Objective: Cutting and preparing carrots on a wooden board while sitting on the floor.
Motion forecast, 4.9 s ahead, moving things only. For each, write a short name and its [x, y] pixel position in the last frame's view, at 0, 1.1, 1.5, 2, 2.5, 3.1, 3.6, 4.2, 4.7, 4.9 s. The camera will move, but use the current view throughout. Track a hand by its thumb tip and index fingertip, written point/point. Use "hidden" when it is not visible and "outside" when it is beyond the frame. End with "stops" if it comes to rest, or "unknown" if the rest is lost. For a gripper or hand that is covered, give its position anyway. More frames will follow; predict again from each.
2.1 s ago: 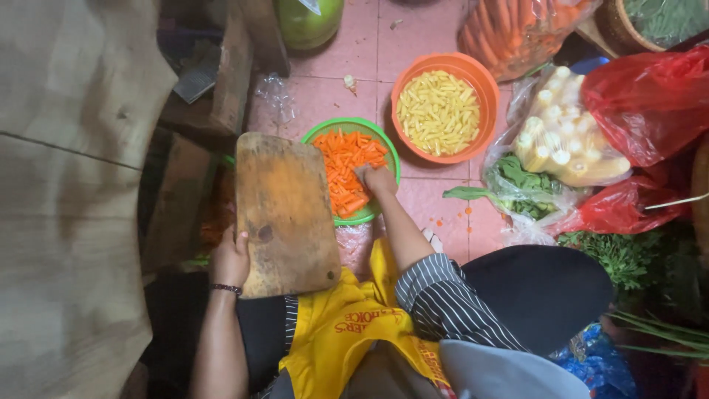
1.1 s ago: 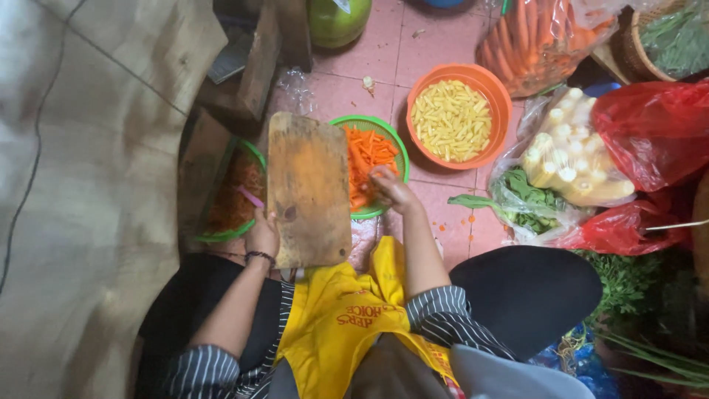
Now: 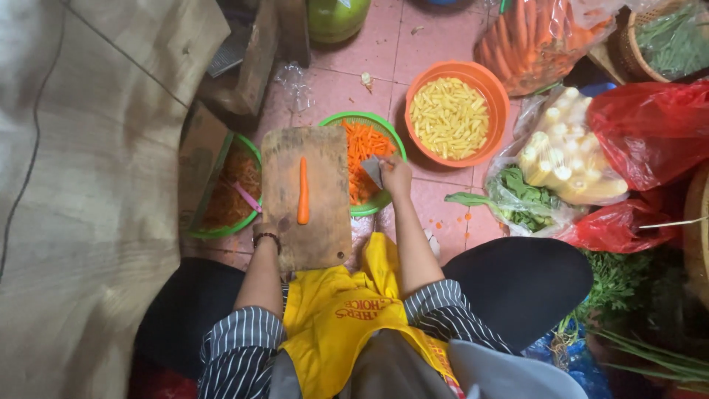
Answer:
metal crinkle cutter: [372, 171] hidden hidden hidden [389, 188] [377, 185] [377, 173] [299, 235] [299, 248] [299, 248]
peeled carrot: hidden hidden hidden hidden hidden hidden [361, 173] [293, 190] [306, 196] [306, 196]
right hand: [382, 161]/[382, 157] [369, 189]/[378, 180] [360, 197]/[378, 179] [365, 193]/[383, 178] [379, 181]/[375, 185] [381, 174]/[381, 175] [383, 161]/[387, 159] [306, 211]/[314, 200] [336, 172]/[338, 171] [383, 166]/[383, 166]

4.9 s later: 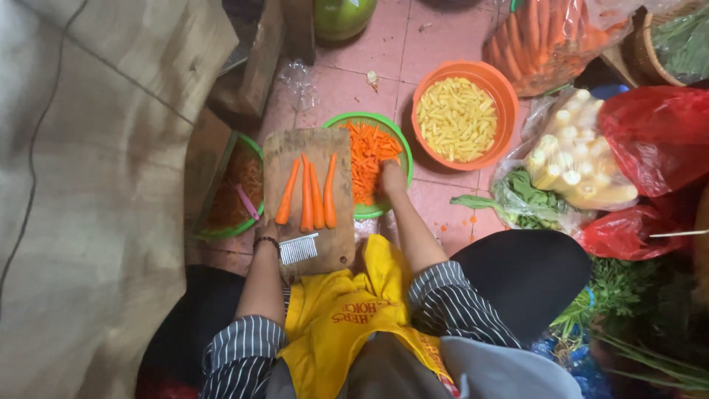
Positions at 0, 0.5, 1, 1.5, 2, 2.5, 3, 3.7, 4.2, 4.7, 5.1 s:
wooden cutting board: [309, 202] [309, 205] [311, 203] [312, 202] [307, 202] [303, 211] [308, 204] [302, 212] [296, 207] [302, 208] [306, 206]
long peeled carrot: hidden hidden hidden [381, 198] [392, 189] [393, 205] [340, 184] [290, 200] stops
peeled carrot: hidden hidden hidden hidden [382, 174] [378, 195] [329, 162] hidden hidden hidden hidden
tapered peeled carrot: hidden hidden hidden hidden hidden hidden hidden hidden [359, 157] [360, 173] [362, 165]
left hand: [274, 218]/[269, 229] [274, 218]/[267, 229] [275, 219]/[268, 226] [277, 217]/[272, 228] [273, 215]/[268, 222] [270, 221]/[264, 225] [270, 222]/[267, 222] [261, 219]/[264, 238] [255, 224]/[262, 233] [258, 221]/[260, 235] [274, 214]/[262, 228]
right hand: [382, 169]/[382, 168] [375, 185]/[380, 176] [370, 185]/[386, 161] [375, 193]/[386, 191] [395, 182]/[397, 180] [398, 195]/[398, 196] [347, 184]/[359, 167] [349, 202]/[344, 177] [364, 194]/[358, 177] [351, 191]/[370, 180] [354, 186]/[372, 183]

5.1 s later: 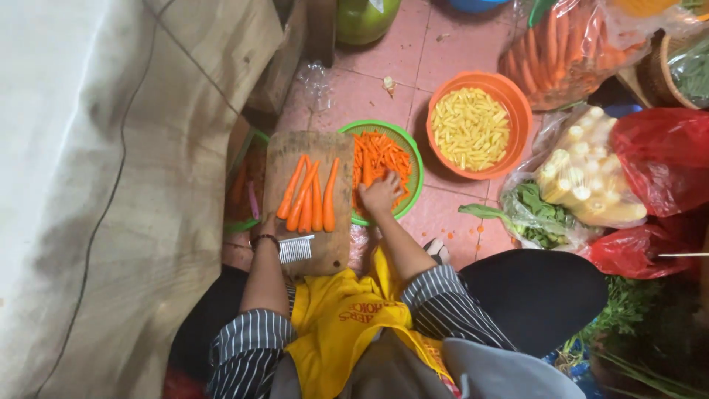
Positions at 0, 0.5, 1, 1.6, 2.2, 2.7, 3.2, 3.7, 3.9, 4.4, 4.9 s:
tapered peeled carrot: [367, 166] [328, 179] [336, 185] stops
short thick peeled carrot: hidden hidden hidden hidden [320, 187] [381, 184] stops
right hand: [358, 187]/[375, 184] [327, 204]/[337, 189] [344, 176]/[339, 161] [371, 172]/[370, 170] [322, 205]/[316, 195] [372, 166]/[382, 144] [358, 184]/[359, 166] [359, 191]/[356, 177] [369, 184]/[365, 168] [379, 168]/[388, 155] [353, 180]/[360, 178]

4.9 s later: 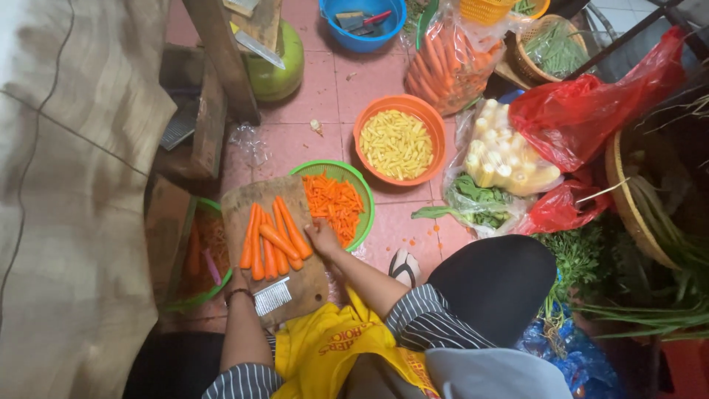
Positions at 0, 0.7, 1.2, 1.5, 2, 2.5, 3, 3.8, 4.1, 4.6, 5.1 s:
wooden cutting board: [274, 249] [312, 235] [316, 224] [316, 225] [309, 232] [315, 234] [317, 234] [313, 230] [312, 228] [313, 224] [312, 214]
green colander of carrot sticks: [325, 211] [325, 211] [316, 212] [317, 210] [312, 217] [322, 230] stops
left hand: [236, 265]/[238, 286] [280, 245]/[279, 253] [280, 241]/[264, 237] [280, 237]/[273, 232] [266, 241]/[255, 257] [271, 240]/[259, 239] [265, 250]/[255, 253] [276, 260]/[275, 257] [271, 253]/[263, 244] [262, 237]/[254, 235] [179, 208]/[179, 206]
right hand: [307, 225]/[314, 221] [342, 215]/[351, 208] [355, 222]/[365, 214] [359, 230]/[369, 215] [352, 241]/[365, 229] [330, 258]/[335, 230] [329, 252]/[335, 231] [326, 229]/[334, 230] [329, 223]/[336, 216] [346, 214]/[345, 210] [329, 218]/[328, 213]

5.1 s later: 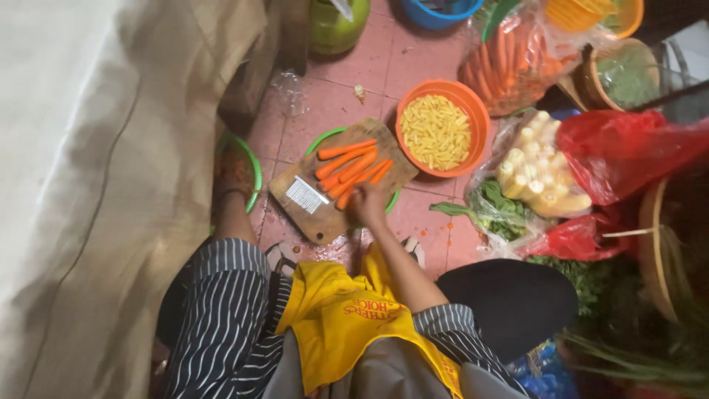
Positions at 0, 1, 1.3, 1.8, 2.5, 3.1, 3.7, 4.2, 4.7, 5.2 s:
wooden cutting board: [343, 181] [359, 223] [361, 226] [365, 210] stops
metal crinkle cutter: [306, 195] [292, 233] [291, 237] [354, 218] [482, 181] [495, 197] [490, 200] stops
slender peeled carrot: [343, 150] [343, 150] [343, 150] [343, 150] [343, 150] [343, 150] [343, 150] [343, 150] [343, 150] [341, 172]
short thick peeled carrot: [357, 167] [357, 167] [357, 167] [357, 167] [357, 167] [357, 167] [357, 167] [357, 167] [346, 189] [339, 187]
large peeled carrot: hidden [230, 208] [264, 206] [285, 198] [358, 190] [414, 184] [432, 171] stops
left hand: [218, 146]/[217, 144] [213, 192]/[216, 183] [253, 205]/[260, 207] [278, 207]/[280, 206] [325, 202]/[318, 191] [348, 160]/[357, 154] [327, 167]/[317, 155] [337, 196]/[320, 161] [327, 204]/[315, 166] [323, 194]/[317, 174]
right hand: [356, 190]/[355, 185] [300, 236]/[294, 218] [299, 249]/[294, 218] [305, 223]/[304, 217] [486, 181]/[496, 171] [501, 196]/[511, 198] [497, 199]/[504, 195] [492, 199]/[501, 198] stops

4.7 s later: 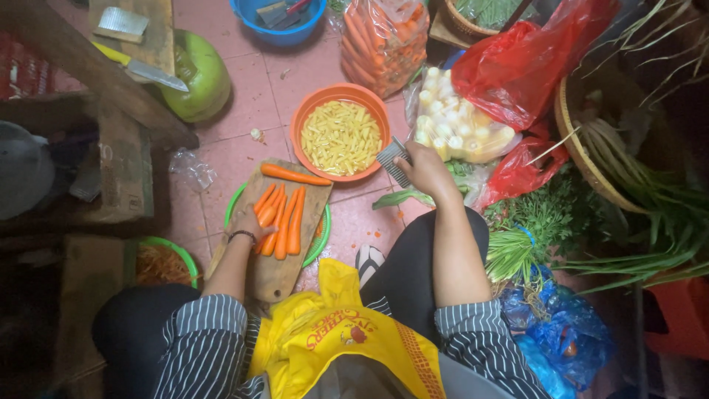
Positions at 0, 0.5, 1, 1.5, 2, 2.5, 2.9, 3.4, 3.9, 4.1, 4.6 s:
slender peeled carrot: [264, 198] [270, 199] [266, 202] [293, 180] [310, 179] [296, 179] stops
long curved peeled carrot: [285, 226] [285, 226] [285, 226] [285, 226] [285, 226] [285, 226] [285, 226] [286, 221] [296, 225] [295, 227] [282, 248]
peeled carrot: [267, 237] [267, 237] [267, 237] [267, 237] [235, 227] [252, 221] [254, 232] [244, 240] [249, 238] [248, 236] [266, 222]
peeled carrot: [273, 231] [273, 231] [273, 231] [273, 231] [273, 231] [273, 231] [281, 206] [277, 217] [282, 221] [283, 221] [275, 238]
tapered peeled carrot: [296, 224] [296, 224] [296, 224] [296, 224] [296, 224] [296, 224] [296, 224] [293, 231] [299, 241] [299, 237] [279, 263]
short thick peeled carrot: [269, 214] [266, 214] [253, 213] [276, 183] [303, 182] [295, 189] stops
left hand: [275, 232]/[250, 203] [269, 225]/[256, 208] [251, 221]/[253, 211] [269, 190]/[273, 180] [296, 192]/[290, 168] [274, 226]/[253, 214] [307, 236]/[273, 209] [300, 249]/[269, 218] [302, 264]/[276, 221] [296, 262]/[278, 219] [258, 217]/[245, 217]

